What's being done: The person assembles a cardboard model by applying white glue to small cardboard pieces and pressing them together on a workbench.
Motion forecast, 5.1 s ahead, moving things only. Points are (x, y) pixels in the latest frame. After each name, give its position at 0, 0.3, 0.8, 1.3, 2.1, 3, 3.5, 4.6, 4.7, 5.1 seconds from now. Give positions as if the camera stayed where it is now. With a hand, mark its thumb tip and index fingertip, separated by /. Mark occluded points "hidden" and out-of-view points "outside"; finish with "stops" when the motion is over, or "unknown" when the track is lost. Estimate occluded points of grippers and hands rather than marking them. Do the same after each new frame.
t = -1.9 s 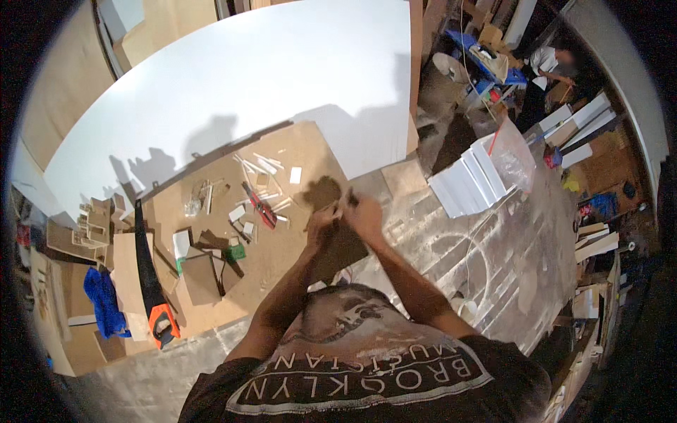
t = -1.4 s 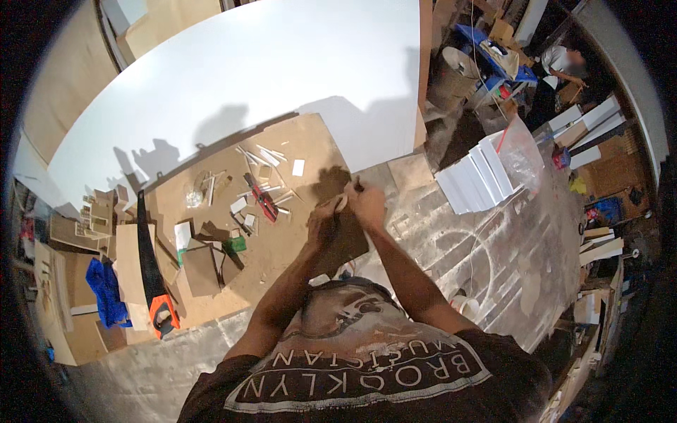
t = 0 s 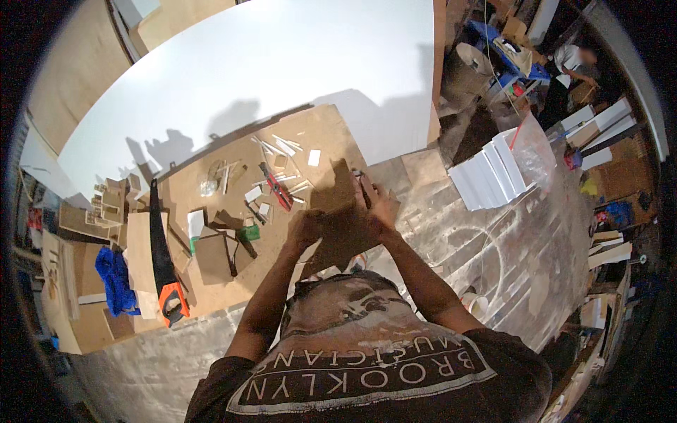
slim dark craft knife: (363, 190) (356, 196) (325, 219) (369, 192) (327, 197) (319, 198) (340, 172) (350, 212) stops
house-shaped cardboard piece: (336, 206) (332, 207) (328, 203) (333, 207) (331, 214) (325, 214) (315, 206) (220, 273) (219, 269) (222, 252)
left hand: (323, 222)/(323, 218) (321, 230)/(325, 220) (311, 216)/(323, 215) (321, 223)/(327, 221) (342, 217)/(343, 206) (331, 210)/(331, 194) (314, 206)/(318, 199) (213, 274)/(200, 276) (213, 275)/(196, 278) (224, 256)/(193, 248)
right hand: (359, 199)/(368, 175) (353, 207)/(357, 189) (328, 227)/(324, 209) (359, 203)/(357, 186) (332, 215)/(330, 199) (330, 202)/(324, 192) (342, 191)/(341, 180) (348, 227)/(344, 209) stops

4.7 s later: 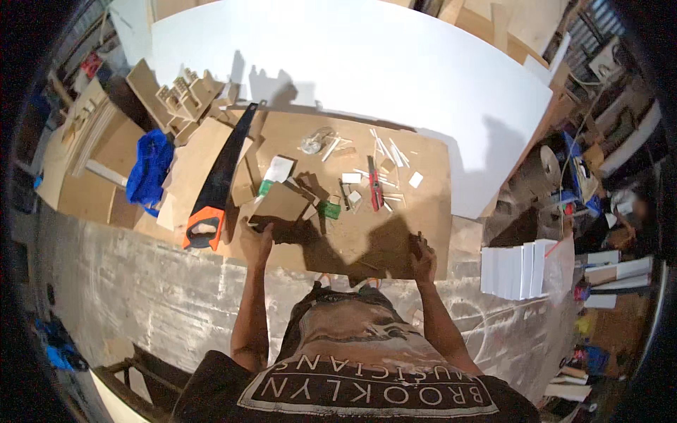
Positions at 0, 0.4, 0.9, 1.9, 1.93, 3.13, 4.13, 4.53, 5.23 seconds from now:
green plastic ruler: (329, 209) (329, 209) (329, 209) (329, 209) (329, 209) (329, 209) (288, 190) (290, 247) (360, 255)
slim dark craft knife: (421, 242) (417, 242) (413, 246) (395, 192) stops
stack of brown cardboard pieces: (285, 206) (285, 206) (285, 206) (288, 199) (288, 200) (285, 210) (210, 170) stops
house-shaped cardboard piece: (281, 223) (292, 210) (291, 227) hidden hidden hidden hidden hidden hidden
left hand: (272, 225)/(250, 218) (291, 215)/(264, 189) (283, 223)/(270, 222) (300, 229)/(280, 181) (299, 229)/(279, 181) (284, 220)/(269, 214) (202, 171)/(202, 171) (203, 173)/(188, 172) (266, 234)/(256, 227)
right hand: (412, 253)/(418, 236) (411, 253)/(415, 238) (408, 256)/(415, 237) (343, 217)/(347, 204) (341, 219)/(346, 206) (297, 220)/(309, 206) (310, 209)/(315, 192) (309, 262)/(308, 254) (372, 271)/(370, 266)

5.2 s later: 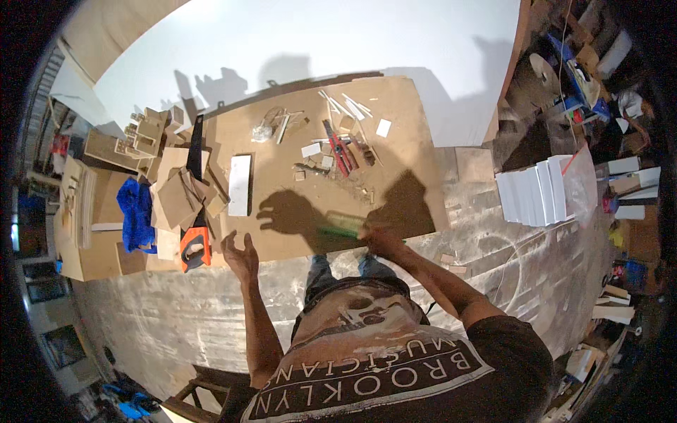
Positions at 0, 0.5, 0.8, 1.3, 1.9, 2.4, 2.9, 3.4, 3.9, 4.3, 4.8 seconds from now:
green plastic ruler: (345, 225) (371, 163) (325, 201) (279, 198) (327, 151) (321, 198) stops
red utility knife: (337, 148) (337, 148) (337, 148) (337, 148) (337, 148) (337, 148) (337, 148) (337, 148) (323, 122) (298, 150) (229, 189)
left hand: (246, 235)/(235, 231) (275, 254)/(264, 250) (271, 273)/(261, 269) (264, 286)/(255, 284) (252, 256)/(248, 255) (256, 229)/(252, 227) (251, 229)/(239, 215) (254, 220)/(241, 213) (258, 230)/(242, 222) (242, 258)/(235, 254) (236, 257)/(230, 255)
right hand: (364, 237)/(362, 232) (392, 181)/(387, 176) (348, 208)/(347, 204) (295, 217)/(302, 216) (351, 175)/(357, 172) (349, 164)/(350, 159) (273, 175)/(279, 172) (346, 134)/(352, 124) (341, 131)/(353, 110) (301, 151)/(306, 148) (295, 148)/(297, 146)

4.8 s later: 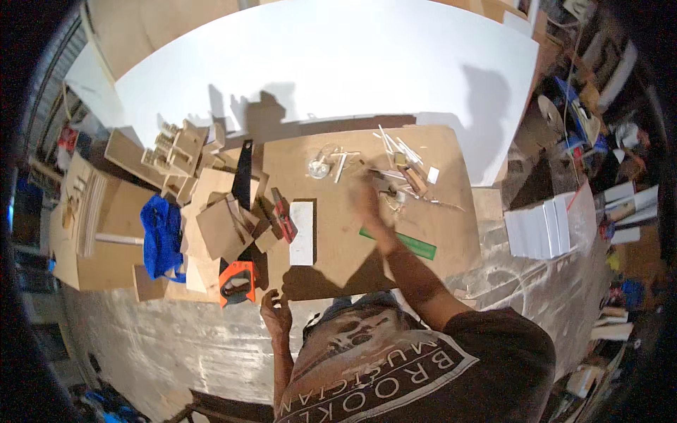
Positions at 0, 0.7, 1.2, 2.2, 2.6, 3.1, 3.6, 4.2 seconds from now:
green plastic ruler: (402, 242) (402, 242) (402, 242) (437, 195) (481, 233) stops
stack of brown cardboard pieces: (225, 226) (225, 226) (231, 221) (222, 251) (360, 250) (371, 243) (389, 246) (393, 261)
rectangular cardboard piece: hidden hidden hidden hidden hidden hidden (377, 225) (429, 205)
folded brown sandpaper scrap: (414, 179) (351, 183) (278, 207) stops
left hand: (284, 294)/(277, 291) (230, 263)/(217, 261) (238, 225)/(206, 225) (218, 261)/(215, 253) (357, 257)/(354, 256) (352, 254)/(348, 261) (362, 260)/(362, 256) (364, 252)/(330, 239)
right hand: (350, 189)/(352, 187) (354, 199)/(354, 189) (363, 240)/(370, 214) (425, 217)/(428, 206) (380, 252)/(382, 232) (376, 254)/(377, 217) (391, 251)/(400, 216) (438, 225)/(440, 208)

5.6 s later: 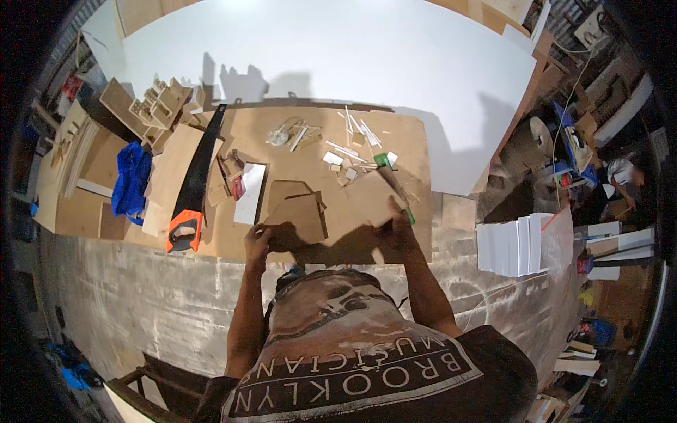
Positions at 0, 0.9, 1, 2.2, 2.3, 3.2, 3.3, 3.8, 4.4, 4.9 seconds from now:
house-shaped cardboard piece: (297, 220) (298, 225) (299, 226) (303, 226) (291, 231) (284, 234) (285, 234) (319, 221) (306, 223) (306, 223)
rectangular cardboard piece: (374, 197) (381, 193) (379, 189) (348, 184) (344, 183) (321, 185) (320, 184) (328, 181) (340, 198) (295, 204)
square cardboard piece: (383, 203) (402, 154) stops
left hand: (269, 229)/(268, 225) (272, 241)/(267, 237) (271, 243)/(268, 239) (298, 232)/(294, 229) (281, 236)/(278, 234) (262, 237)/(261, 237) (262, 237)/(260, 236) (297, 225)/(298, 221) (296, 217)/(290, 184) (276, 203)/(278, 194)
right hand: (388, 202)/(384, 197) (396, 188)/(407, 178) (378, 207)/(393, 186) (359, 193)/(360, 184) (356, 187)/(356, 182) (305, 173)/(320, 179) (302, 172)/(317, 179) (313, 172)/(325, 171) (352, 199)/(354, 195) (287, 178)/(295, 173)

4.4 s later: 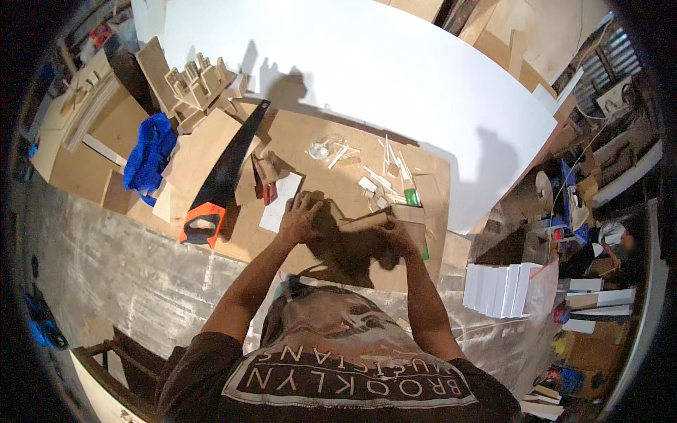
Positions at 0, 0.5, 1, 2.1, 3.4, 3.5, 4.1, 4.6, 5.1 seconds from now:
rectangular cardboard piece: (365, 223) (324, 220) (250, 237) (315, 182) stops
small clear plastic bag of glue: (319, 149) (319, 149) (319, 149) (331, 147) (345, 164) stops
left hand: (320, 233)/(322, 200) (310, 218)/(310, 209) (244, 248)/(241, 241) (311, 199)/(299, 188) (340, 177)/(341, 155) (340, 177)/(341, 156) (328, 183)/(323, 157) (312, 244)/(297, 211) (275, 247)/(270, 237)
right hand: (378, 227)/(379, 222) (323, 195)/(330, 191) (334, 147)/(329, 146) (339, 146)/(342, 143) (352, 173)/(352, 170) (352, 173)/(353, 170) (356, 169)/(359, 171) (373, 172)/(376, 176) (369, 223)/(368, 223)

